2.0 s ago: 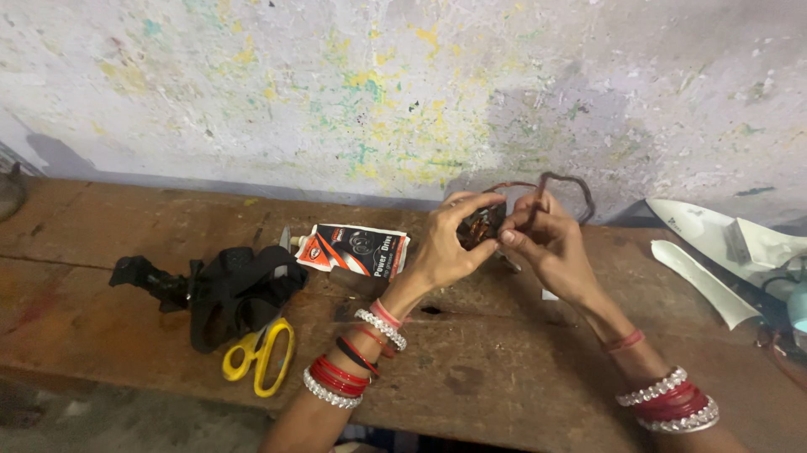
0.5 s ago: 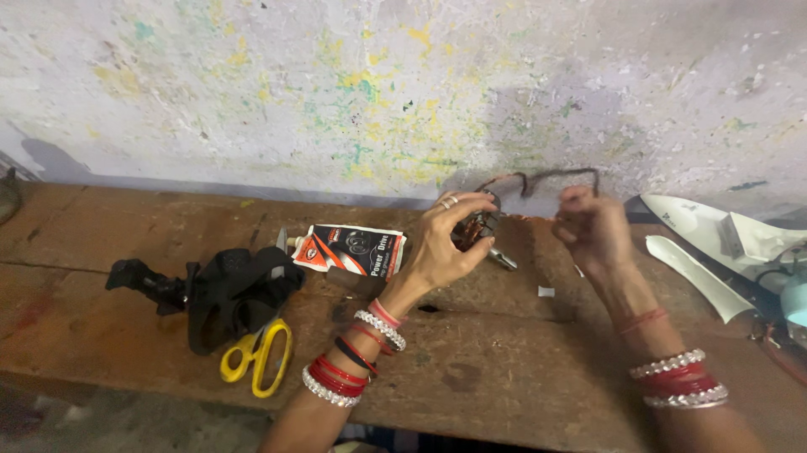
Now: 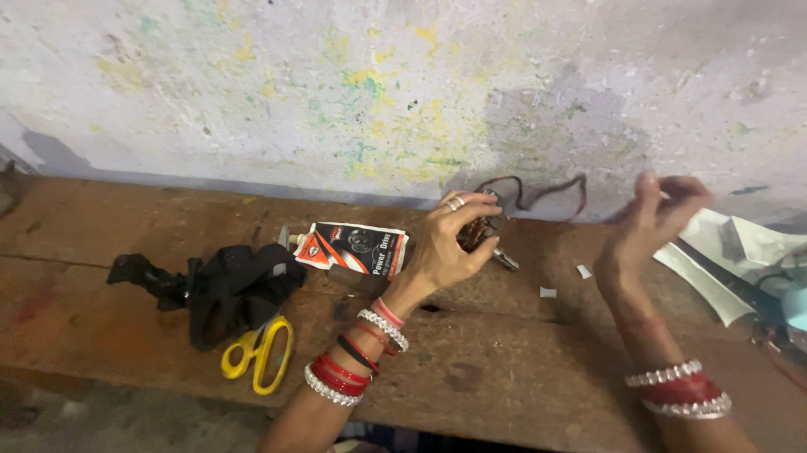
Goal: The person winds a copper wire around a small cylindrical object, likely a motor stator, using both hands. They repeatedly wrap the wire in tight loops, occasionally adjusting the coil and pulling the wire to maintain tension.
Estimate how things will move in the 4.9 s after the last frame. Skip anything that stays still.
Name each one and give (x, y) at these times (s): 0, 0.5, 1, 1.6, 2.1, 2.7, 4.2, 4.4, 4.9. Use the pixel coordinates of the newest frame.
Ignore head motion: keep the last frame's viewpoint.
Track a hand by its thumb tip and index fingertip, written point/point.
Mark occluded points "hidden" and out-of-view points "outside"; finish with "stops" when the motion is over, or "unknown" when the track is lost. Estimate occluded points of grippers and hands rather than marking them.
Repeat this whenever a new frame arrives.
left hand: (494, 240)/(495, 213) (499, 238)/(493, 194) (491, 229)/(491, 200) (494, 232)/(496, 214) (490, 232)/(492, 205) (491, 229)/(493, 205) (489, 221)/(487, 218) stops
right hand: (648, 176)/(667, 178) (503, 235)/(514, 195) (541, 213)/(533, 205) (556, 235)/(567, 198) (509, 229)/(513, 220) (519, 219)/(518, 213) (503, 237)/(514, 218) (501, 226)/(510, 219) (505, 229)/(508, 223)

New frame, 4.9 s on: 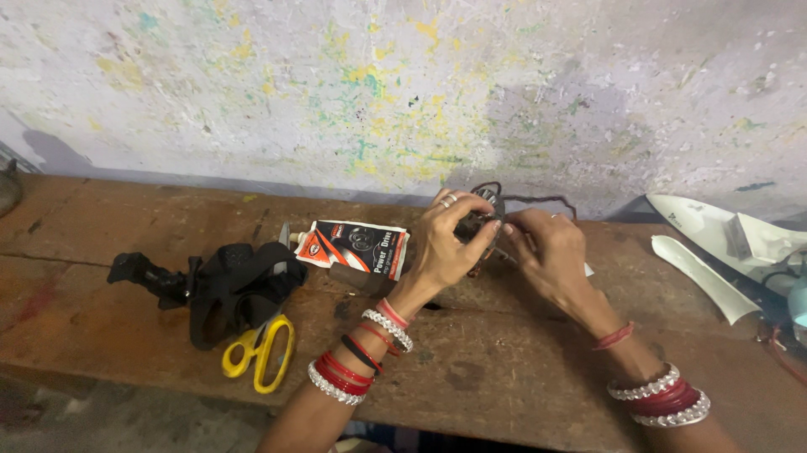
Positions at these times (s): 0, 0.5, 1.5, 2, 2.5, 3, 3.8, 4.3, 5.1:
copper wire bundle: (540, 199) (542, 203) (543, 203) (539, 205) (543, 204) (538, 204) (539, 203) (526, 140) (565, 194)
left hand: (493, 223)/(486, 213) (493, 227)/(486, 218) (494, 227)/(487, 219) (495, 235)/(487, 220) (494, 233)/(484, 215) (480, 217)/(476, 215) (492, 215)/(490, 209) (484, 206)/(482, 203) (495, 216)/(498, 196)
right hand: (506, 228)/(509, 222) (515, 223)/(515, 218) (514, 228)/(511, 223) (513, 220)/(517, 215) (517, 222)/(515, 218) (517, 229)/(515, 210) (527, 220)/(533, 206) (512, 238)/(505, 218) (493, 242)/(493, 233)

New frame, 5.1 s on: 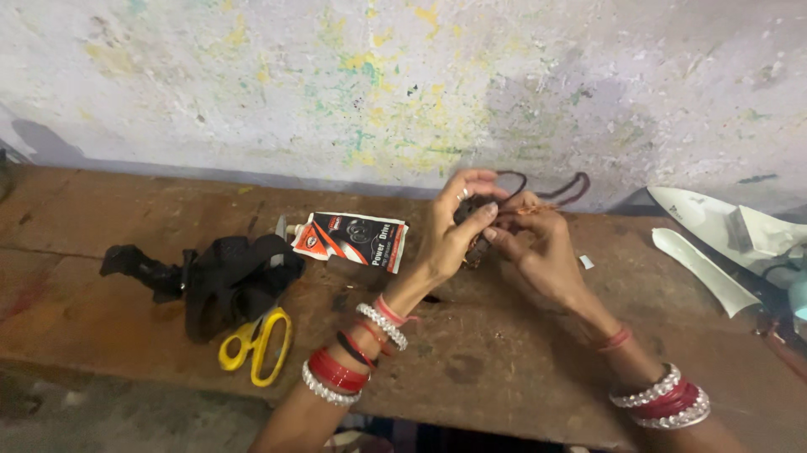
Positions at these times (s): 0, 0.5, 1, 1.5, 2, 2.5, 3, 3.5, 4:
copper wire bundle: (565, 186) (554, 134) (536, 119) (524, 123) (528, 124) (523, 105) (514, 71) (523, 67) (523, 117)
left hand: (493, 209)/(496, 188) (500, 240)/(501, 199) (494, 235)/(502, 203) (489, 202)/(476, 198) (494, 205)/(480, 198) (481, 198)/(478, 194) (477, 194)/(479, 183) (474, 193)/(478, 184) (486, 206)/(466, 160)
right hand: (491, 235)/(491, 226) (551, 188)/(541, 208) (571, 179)/(561, 201) (559, 188)/(556, 213) (551, 201)/(571, 229) (506, 231)/(519, 226) (503, 230)/(502, 217) (502, 239)/(510, 236) (511, 219)/(509, 224)

